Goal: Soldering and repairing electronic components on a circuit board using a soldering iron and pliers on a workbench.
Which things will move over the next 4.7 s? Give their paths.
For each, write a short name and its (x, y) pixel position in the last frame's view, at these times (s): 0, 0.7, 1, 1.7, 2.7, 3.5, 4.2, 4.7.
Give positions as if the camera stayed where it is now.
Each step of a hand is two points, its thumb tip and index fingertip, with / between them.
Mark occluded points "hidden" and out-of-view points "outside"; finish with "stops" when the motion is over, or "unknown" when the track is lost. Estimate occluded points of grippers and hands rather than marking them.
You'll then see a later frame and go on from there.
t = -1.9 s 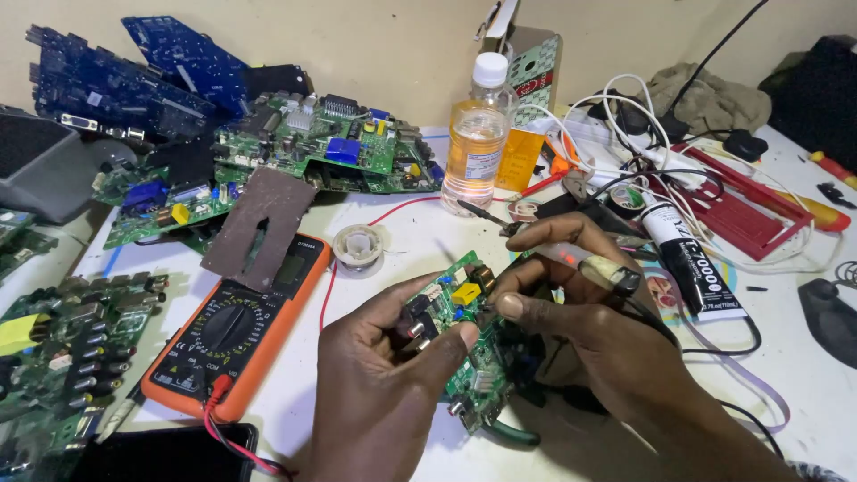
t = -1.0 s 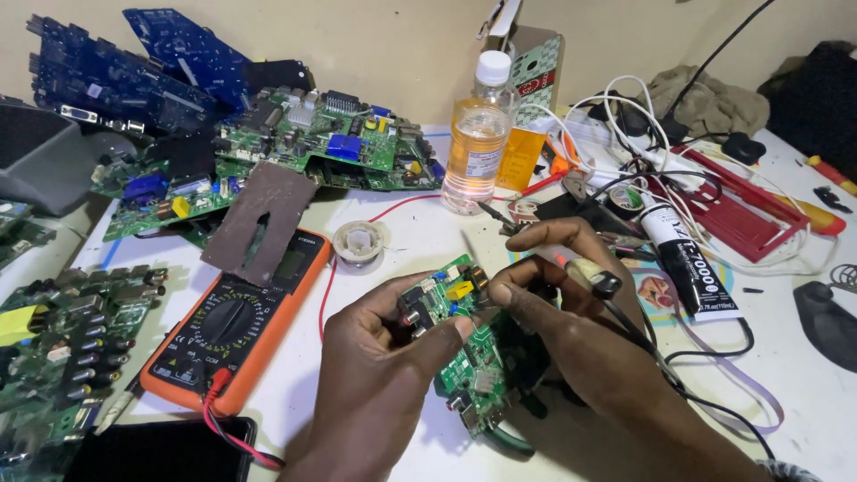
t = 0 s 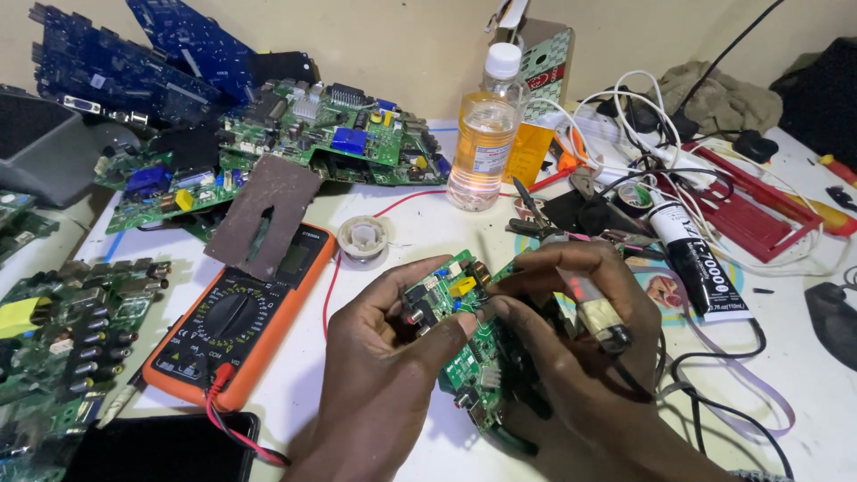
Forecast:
green circuit board with yellow transformer: (473, 339) (488, 319) (479, 323) (481, 316) (480, 317) (463, 315) (473, 309) (474, 313)
soldering iron: (569, 270) (596, 239) (573, 238) (572, 235) (579, 250) (547, 256) (557, 257) (557, 259)
left hand: (473, 315)/(456, 259) (441, 307)/(429, 247) (445, 286)/(450, 279) (421, 302)/(444, 291) (434, 295)/(412, 240) (452, 323)/(442, 278) (462, 319)/(452, 280) (463, 320)/(453, 281)
right hand: (501, 296)/(527, 264) (510, 294)/(543, 232) (507, 283)/(517, 237) (524, 271)/(516, 253) (524, 287)/(517, 274) (479, 313)/(497, 287) (485, 298)/(504, 284) (491, 309)/(513, 293)

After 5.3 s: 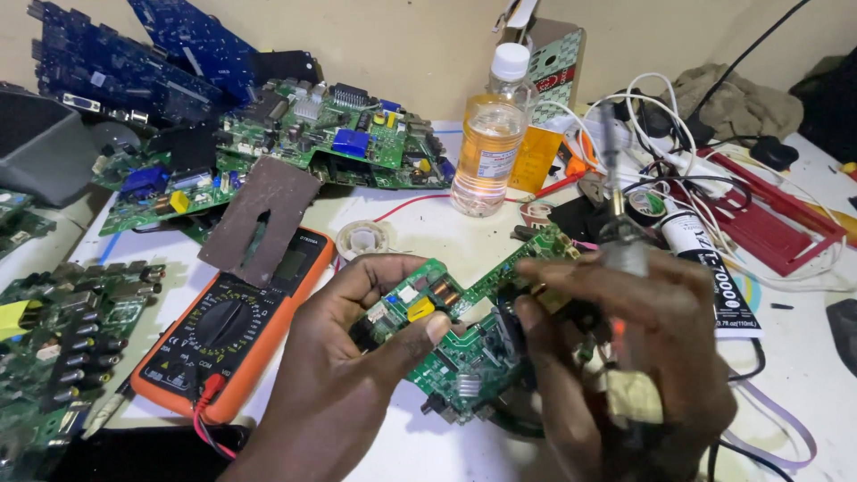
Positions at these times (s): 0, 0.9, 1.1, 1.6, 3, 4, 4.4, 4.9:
green circuit board with yellow transformer: (478, 328) (493, 330) (502, 322) (479, 283) (516, 348) (464, 309) (444, 307) (424, 326)
soldering iron: (624, 261) (679, 237) (705, 234) (812, 156) (634, 288) (636, 221) (552, 262) (492, 271)
left hand: (442, 311)/(433, 267) (445, 308)/(433, 269) (447, 305)/(434, 279) (398, 341)/(409, 307) (445, 381)/(460, 336) (430, 302)/(410, 288) (408, 281)/(394, 260) (405, 291)/(401, 266)
right hand: (530, 290)/(562, 276) (546, 276)/(628, 245) (558, 277)/(657, 253) outside/(841, 151) (678, 267)/(649, 283) (681, 198)/(629, 201) (496, 296)/(513, 253) (440, 296)/(451, 263)

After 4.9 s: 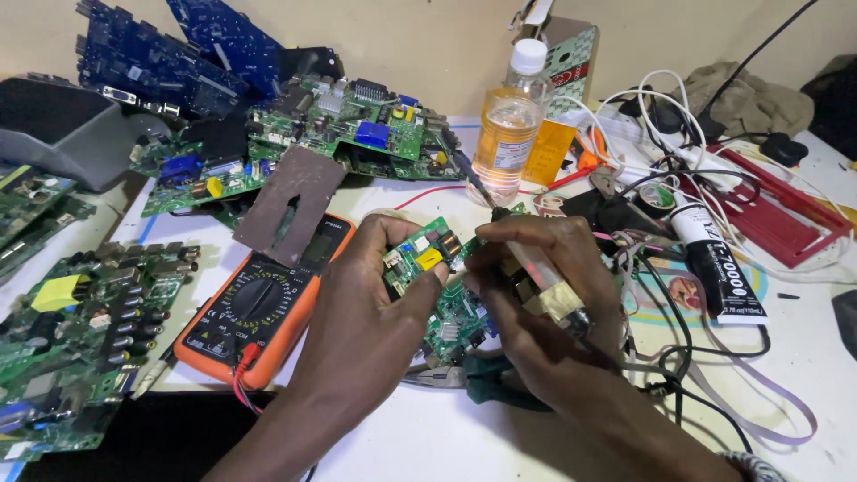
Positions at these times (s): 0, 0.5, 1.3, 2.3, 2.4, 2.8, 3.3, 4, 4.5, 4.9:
green circuit board with yellow transformer: (455, 295) (462, 300) (452, 300) (467, 313) (468, 311) (468, 311) (471, 311) (468, 312) (494, 284) (497, 283)
soldering iron: (520, 244) (514, 237) (489, 263) (528, 259) (527, 258) (528, 267) (527, 262) (542, 257) (629, 219) (653, 218)
left hand: (437, 264)/(432, 243) (448, 272)/(437, 257) (461, 265)/(434, 244) (457, 285)/(440, 248) (460, 283)/(442, 257) (461, 287)/(443, 263) (468, 285)/(446, 260) (460, 289)/(439, 263) (451, 273)/(421, 243) (470, 280)/(439, 260)
right hand: (471, 267)/(483, 236) (465, 286)/(480, 229) (481, 287)/(461, 265) (480, 276)/(501, 256) (480, 277)/(499, 257) (488, 278)/(499, 269) (495, 280)/(501, 267) (498, 283)/(514, 251) (549, 270)/(609, 204) (554, 271)/(641, 212)

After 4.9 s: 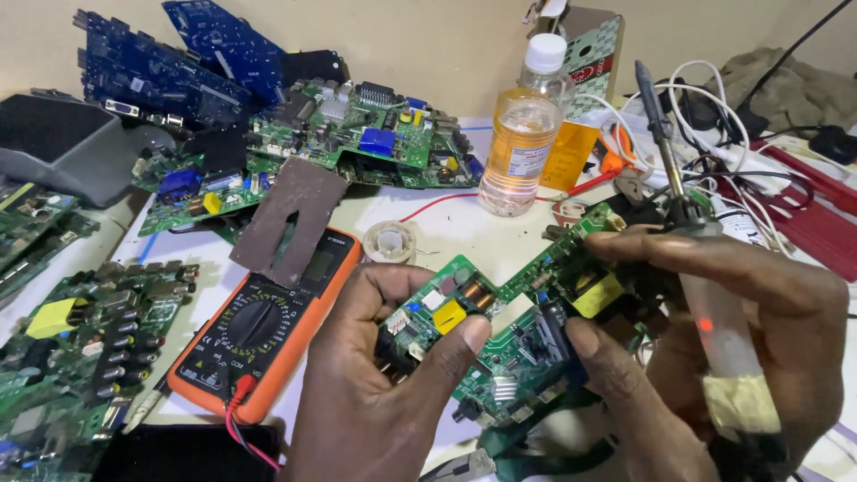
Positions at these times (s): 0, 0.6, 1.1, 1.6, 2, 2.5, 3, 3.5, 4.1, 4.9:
green circuit board with yellow transformer: (506, 321) (492, 319) (500, 324) (512, 326) (507, 344) (493, 299) (467, 266) stops
soldering iron: (696, 254) (583, 307) (626, 286) (669, 271) (646, 273) (740, 307) (622, 356) (603, 355) (596, 349) (595, 353)
left hand: (476, 314)/(443, 288) (478, 332)/(454, 302) (464, 306)/(445, 284) (483, 310)/(456, 284) (494, 337)/(468, 305) (432, 300)/(398, 259) (401, 282)/(373, 250) (404, 285)/(377, 259) (405, 283)/(374, 254) (402, 285)/(371, 261)
right hand: (573, 312)/(681, 246) (504, 313)/(555, 289) (515, 314)/(569, 282) (538, 313)/(613, 278) (541, 306)/(620, 275) (768, 381)/(794, 240) (629, 363)/(588, 311) (610, 371)/(571, 308) (613, 367)/(565, 298) (602, 366)/(564, 300)

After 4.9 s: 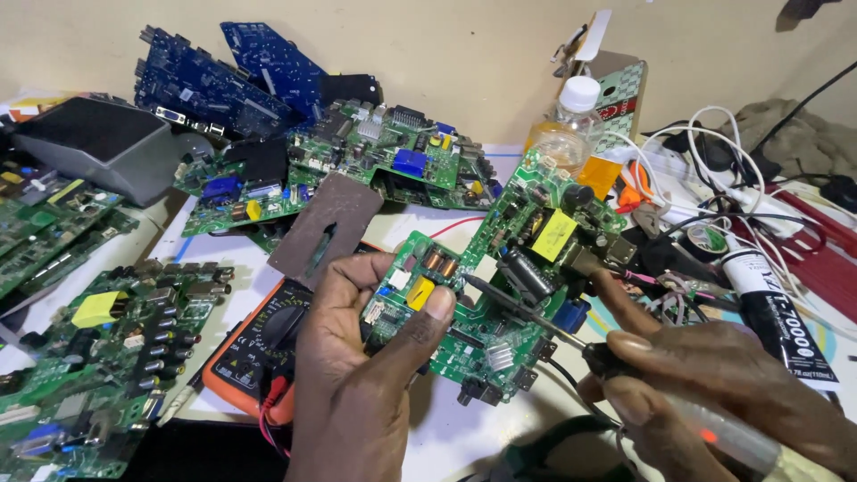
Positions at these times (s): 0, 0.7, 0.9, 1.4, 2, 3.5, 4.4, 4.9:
green circuit board with yellow transformer: (502, 278) (503, 278) (497, 278) (520, 324) (515, 351) (523, 354) (560, 371) (562, 374)
soldering iron: (627, 371) (631, 376) (647, 387) (615, 336) (592, 336) (602, 350) (762, 264) (776, 268)
left hand: (443, 295)/(411, 272) (440, 295)/(403, 267) (446, 296)/(413, 266) (505, 331)/(470, 300) (512, 349)/(479, 314) (506, 355)/(482, 327) (529, 371)/(484, 322) (530, 367)/(484, 327)
right hand: (632, 384)/(598, 319) (636, 399)/(595, 323) (646, 399)/(640, 313) (551, 361)/(584, 304) (559, 359)/(565, 293) (562, 382)/(579, 311) (709, 307)/(759, 211) (723, 313)/(767, 214)

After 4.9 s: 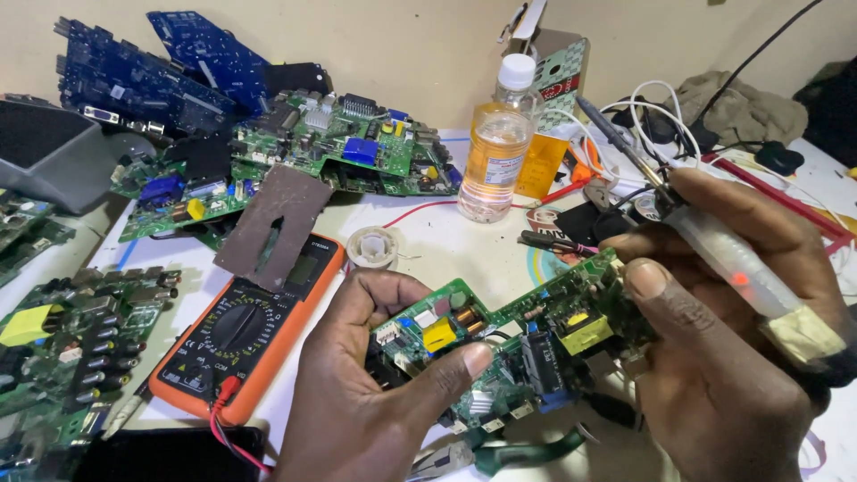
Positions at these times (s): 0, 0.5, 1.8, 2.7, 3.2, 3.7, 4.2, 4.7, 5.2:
green circuit board with yellow transformer: (509, 348) (517, 341) (530, 360) (537, 367) (544, 378) (519, 365) (492, 356) (487, 359) (451, 338)
soldering iron: (696, 228) (749, 214) (714, 310) (710, 306) (704, 305) (613, 281) (580, 274) (575, 276) (589, 289)
left hand: (481, 345)/(436, 310) (493, 409)/(484, 403) (512, 425)/(499, 426) (530, 429)/(499, 440) (520, 442)/(525, 439) (481, 370)/(461, 347) (466, 337)/(434, 316) (462, 344)/(431, 314) (437, 319)/(415, 292)
right hand: (649, 275)/(689, 177) (856, 224)/(716, 170) (753, 292)/(699, 297) (732, 277)/(684, 300) (735, 282)/(687, 297) (628, 250)/(641, 261) (590, 244)/(588, 251) (585, 247)/(580, 260) (615, 260)/(614, 286)

